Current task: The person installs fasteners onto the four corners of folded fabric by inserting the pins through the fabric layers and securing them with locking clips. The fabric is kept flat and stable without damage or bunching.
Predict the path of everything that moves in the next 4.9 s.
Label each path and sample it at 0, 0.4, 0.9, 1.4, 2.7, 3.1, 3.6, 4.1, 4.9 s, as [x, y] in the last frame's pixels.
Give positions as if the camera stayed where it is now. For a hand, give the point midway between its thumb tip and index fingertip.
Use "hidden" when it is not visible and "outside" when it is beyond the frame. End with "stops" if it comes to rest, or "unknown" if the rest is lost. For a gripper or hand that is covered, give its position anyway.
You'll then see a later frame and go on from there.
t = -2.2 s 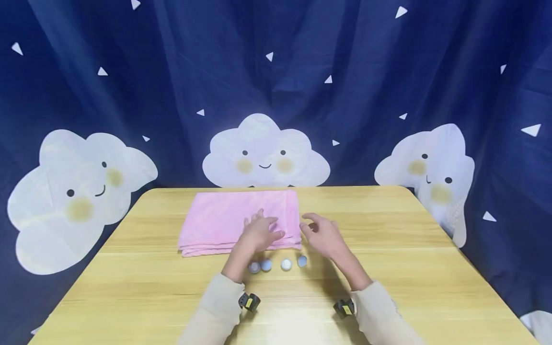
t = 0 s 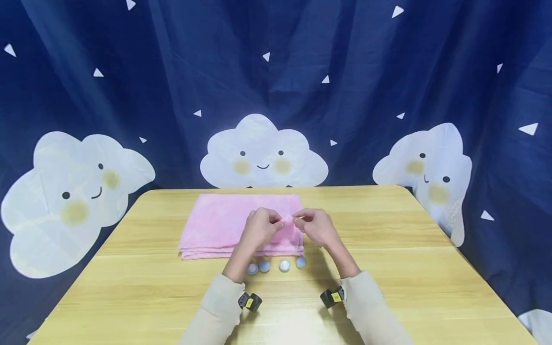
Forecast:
small fastener pin: hidden [321, 244] hidden hidden [287, 232] [287, 231] [288, 232] hidden hidden
right hand: [294, 220] [316, 228] [319, 244] [316, 243] [284, 232] [285, 232] [286, 235] stops

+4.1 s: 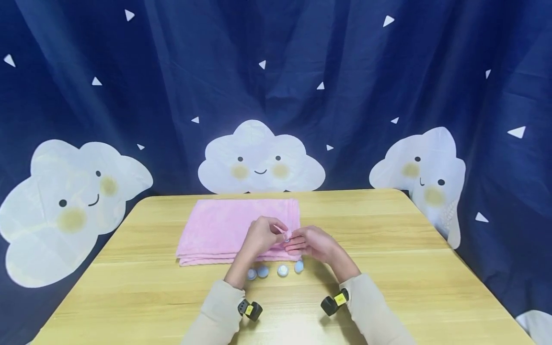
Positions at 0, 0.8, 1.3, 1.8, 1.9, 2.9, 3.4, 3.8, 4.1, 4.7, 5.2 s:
round light blue fastener cap: [298, 267] [298, 267] [298, 267] [300, 267] [300, 267] [277, 232] [278, 225] [281, 227] [282, 227] [285, 230] [287, 232]
left hand: [285, 236] [279, 237] [295, 259] [298, 271] [298, 273] [279, 235] [279, 227] [282, 229] [284, 230] stops

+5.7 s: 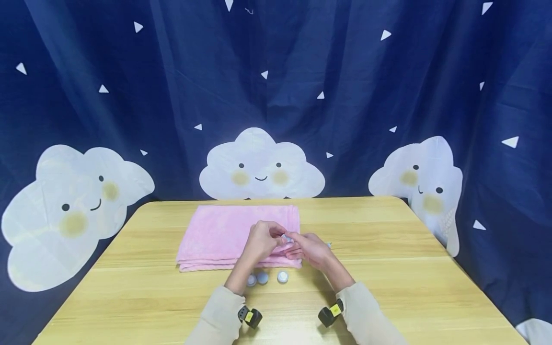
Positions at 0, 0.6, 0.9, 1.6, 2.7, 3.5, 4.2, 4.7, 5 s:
round light blue fastener cap: [287, 239] [285, 239] [287, 238] [265, 215] hidden [251, 221] stops
left hand: [284, 239] [283, 242] [279, 249] [256, 222] [273, 228] [276, 261] [277, 245] stops
right hand: [284, 239] [284, 239] [284, 239] [288, 239] [290, 239] [290, 240] [287, 243] [289, 238] [303, 232]

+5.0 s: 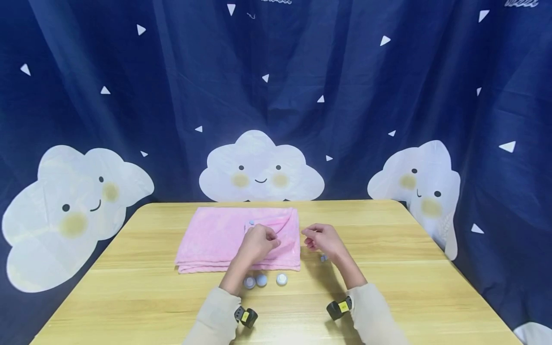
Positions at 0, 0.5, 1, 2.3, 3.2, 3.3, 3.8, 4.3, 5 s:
small fastener pin: hidden [326, 250] hidden [309, 238] [303, 240] [300, 241] [286, 246] hidden hidden
right hand: [303, 234] [326, 244] [327, 251] [309, 243] [302, 243] [298, 244] [284, 252] [285, 253] [282, 256]

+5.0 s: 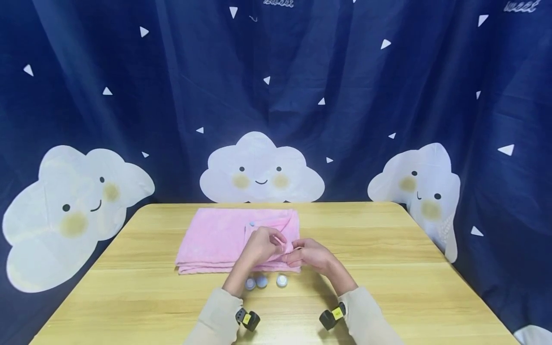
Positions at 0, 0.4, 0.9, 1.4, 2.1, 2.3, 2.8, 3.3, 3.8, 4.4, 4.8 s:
round whitish-blue fastener cap: [282, 281] [282, 281] [282, 281] [282, 281] [282, 281] [282, 281] [282, 281] [283, 253] [280, 241] stops
left hand: [282, 249] [283, 251] [281, 252] [280, 253] [283, 276] [280, 282] [281, 283] [281, 259] [281, 237] stops

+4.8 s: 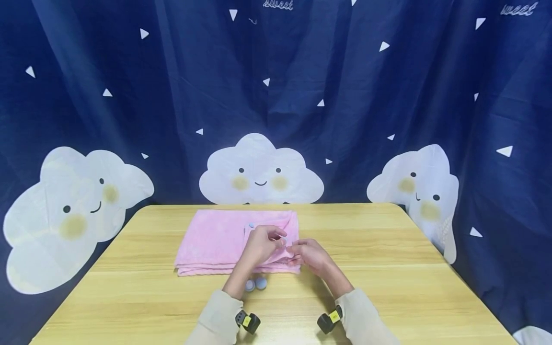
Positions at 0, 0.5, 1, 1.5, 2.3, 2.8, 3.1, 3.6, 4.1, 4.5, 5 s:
round whitish-blue fastener cap: [283, 241] [287, 243] [287, 243] [288, 246] [288, 247] [285, 246] [281, 238] [257, 218] [258, 225] stops
left hand: [283, 241] [283, 242] [283, 243] [283, 244] [283, 247] [278, 255] [275, 239] [249, 224] [247, 221] [258, 223] [283, 264]

